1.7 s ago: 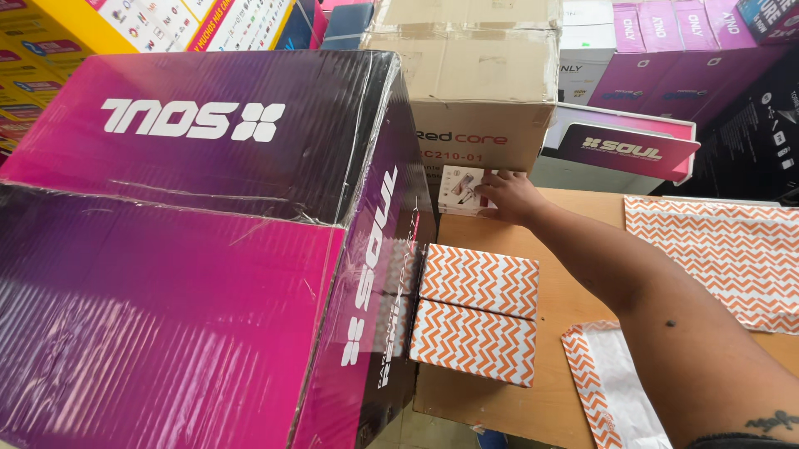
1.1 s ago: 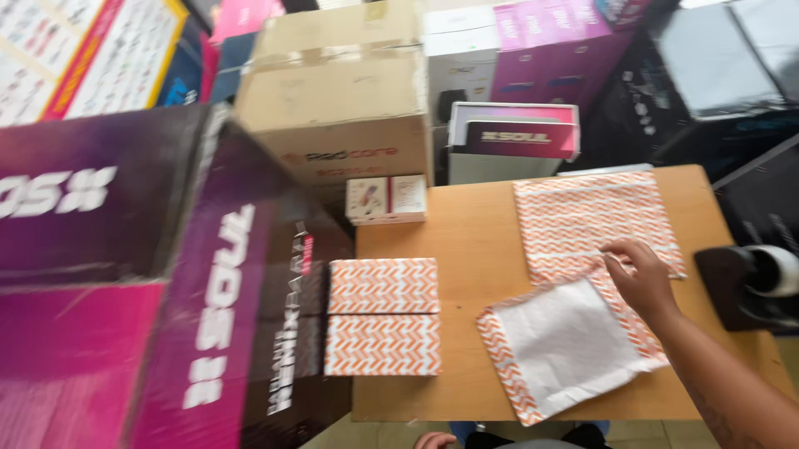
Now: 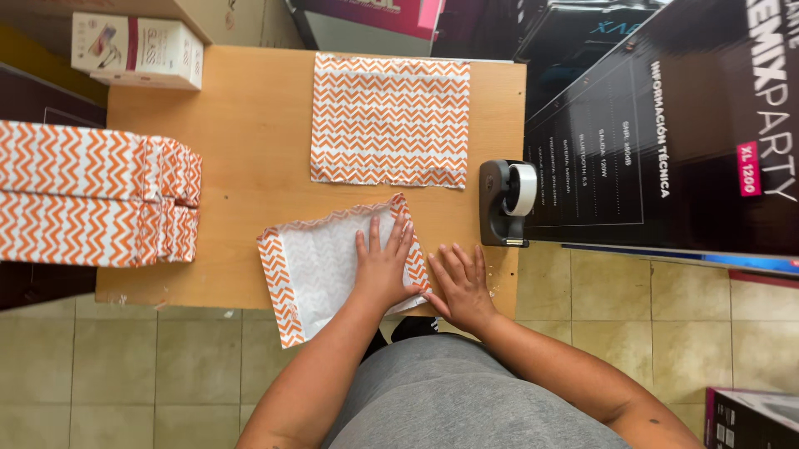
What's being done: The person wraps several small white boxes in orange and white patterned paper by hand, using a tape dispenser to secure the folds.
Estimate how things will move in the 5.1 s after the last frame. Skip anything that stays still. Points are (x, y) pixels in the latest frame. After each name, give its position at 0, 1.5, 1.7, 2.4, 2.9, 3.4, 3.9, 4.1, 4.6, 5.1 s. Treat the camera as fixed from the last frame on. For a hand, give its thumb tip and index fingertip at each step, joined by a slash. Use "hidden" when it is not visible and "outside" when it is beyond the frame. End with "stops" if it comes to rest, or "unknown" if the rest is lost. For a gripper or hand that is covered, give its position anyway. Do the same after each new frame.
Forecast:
orange and white zigzag paper sheet: (340, 268) (345, 274) (344, 274) (347, 275) (354, 274) (355, 274) (357, 274) (356, 275) (357, 274) (342, 252)
right hand: (422, 292)/(429, 256) (420, 299)/(435, 280) (419, 306)/(427, 286) (433, 279)/(427, 277) (432, 249)/(425, 249) (445, 269)/(422, 262) (449, 274)/(423, 264) (450, 264)/(420, 246) (449, 276)/(423, 266) (517, 259)/(520, 235)

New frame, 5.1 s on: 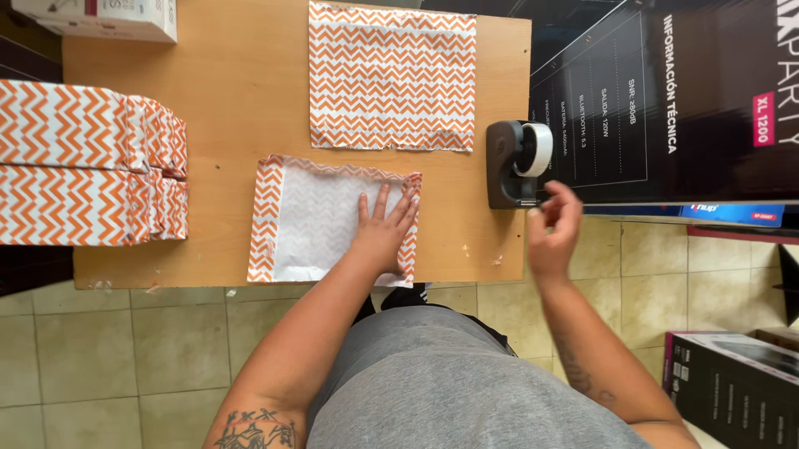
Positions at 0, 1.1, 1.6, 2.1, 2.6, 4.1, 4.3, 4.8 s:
orange and white zigzag paper sheet: (335, 222) (314, 208) stops
left hand: (404, 275)/(414, 200) (398, 221)/(382, 182) (398, 230)/(386, 187) stops
right hand: (529, 216)/(533, 192) (540, 207)/(537, 212) (534, 211)/(531, 214) (455, 206)/(458, 197) (378, 184)/(376, 169) (379, 185)/(387, 170) stops

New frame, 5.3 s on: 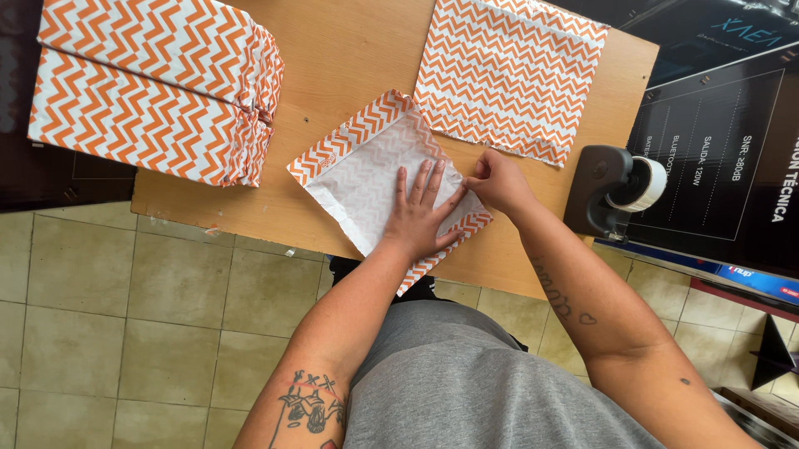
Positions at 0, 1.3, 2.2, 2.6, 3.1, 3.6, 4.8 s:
orange and white zigzag paper sheet: (388, 187) (388, 188) (401, 197) (415, 209) (514, 97) (503, 79) (498, 80)
left hand: (463, 234)/(467, 186) (463, 233)/(468, 187) (360, 164)/(377, 151) (325, 179)/(333, 173) (405, 110)/(405, 94) (423, 70)/(416, 46) (411, 212)/(419, 167)
right hand: (464, 182)/(479, 175) (458, 173)/(472, 174) (483, 252)/(467, 246) (487, 222)/(473, 221) (569, 124)/(576, 115) (563, 107)/(572, 84) (496, 77)/(532, 27)

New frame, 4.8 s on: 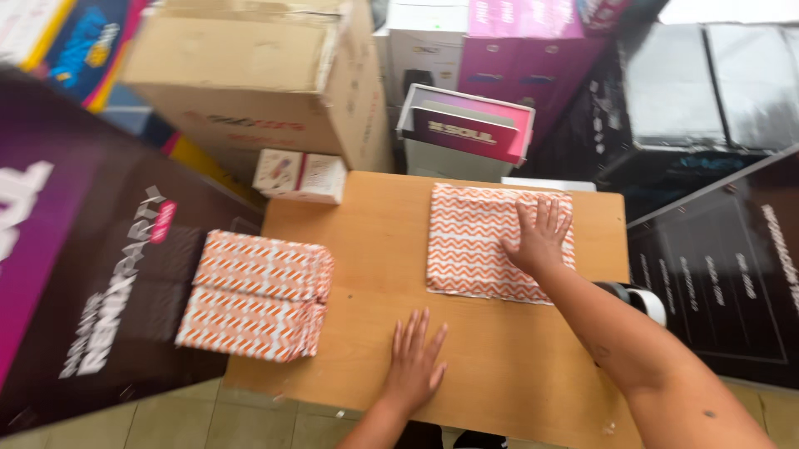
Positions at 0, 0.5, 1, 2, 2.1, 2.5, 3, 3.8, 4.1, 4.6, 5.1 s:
small box wrapped in zigzag paper: (260, 267) (260, 267) (261, 277) (390, 429) outside outside outside outside outside outside outside
left hand: (447, 363)/(444, 322) (373, 419)/(375, 397) (321, 408)/(317, 383) (327, 413)/(344, 361) (366, 434)/(375, 380) outside/(518, 421) outside outside outside outside outside
right hand: (496, 239)/(514, 202) (328, 258)/(345, 237) (293, 270)/(318, 240) outside outside/(550, 444) outside/(675, 403) outside outside outside outside outside

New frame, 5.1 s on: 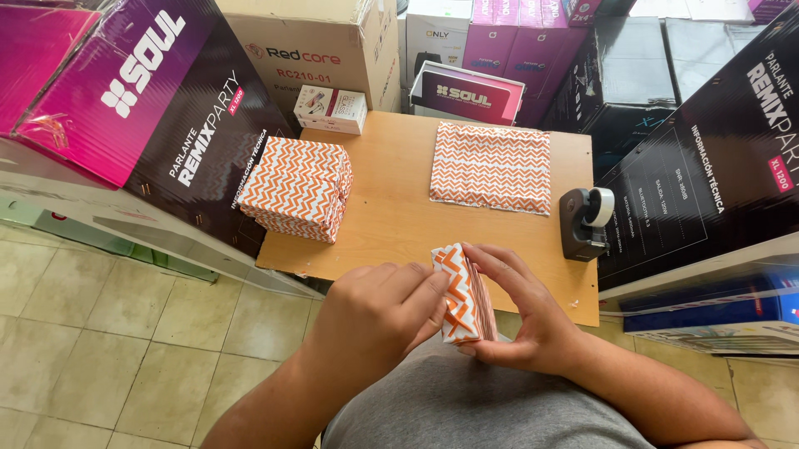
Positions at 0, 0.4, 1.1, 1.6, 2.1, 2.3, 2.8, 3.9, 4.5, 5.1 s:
small box wrapped in zigzag paper: (463, 296) (469, 302) (468, 314) (464, 309) (465, 310) (465, 329) (463, 314) (449, 304) (473, 282) (455, 267)
left hand: (444, 298)/(445, 278) (438, 293)/(442, 282) (447, 314)/(431, 297) (444, 304)/(434, 288) (439, 295)/(442, 283) (434, 287)/(436, 275) (437, 310)/(436, 284) (407, 308)/(415, 303) (408, 282)/(390, 278) (388, 258)/(367, 226)
right hand: (464, 344)/(465, 248) (468, 351)/(470, 255) (476, 365)/(468, 263) (470, 362)/(462, 262) (474, 362)/(464, 265) (472, 375)/(458, 279) (468, 363)/(463, 265) (461, 354)/(446, 258) (468, 236)/(436, 252) (488, 247)/(461, 264)

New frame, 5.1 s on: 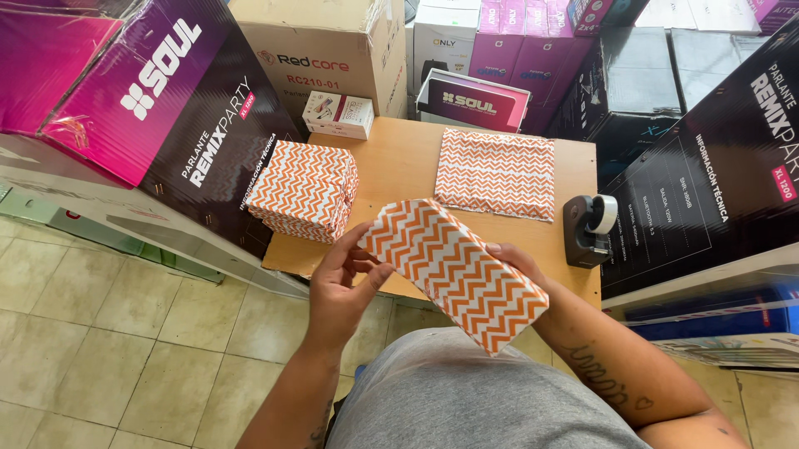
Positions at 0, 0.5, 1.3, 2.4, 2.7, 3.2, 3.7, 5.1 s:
small box wrapped in zigzag paper: (457, 273) (459, 276) (455, 270) (441, 274) (464, 273) (479, 271) (490, 287) (531, 282)
left hand: (390, 263)/(370, 231) (415, 285)/(409, 269) (423, 302)/(424, 270) (411, 287)/(420, 285) (421, 301)/(418, 292) (456, 300)/(455, 265) (439, 315)/(431, 297) (406, 269)/(408, 269)
right hand: (489, 254)/(463, 270) (488, 249)/(453, 260) (480, 253)/(443, 259) (458, 336)/(488, 261) (459, 314)/(494, 232) (462, 307)/(480, 250) (459, 318)/(458, 275) (512, 317)/(563, 242)

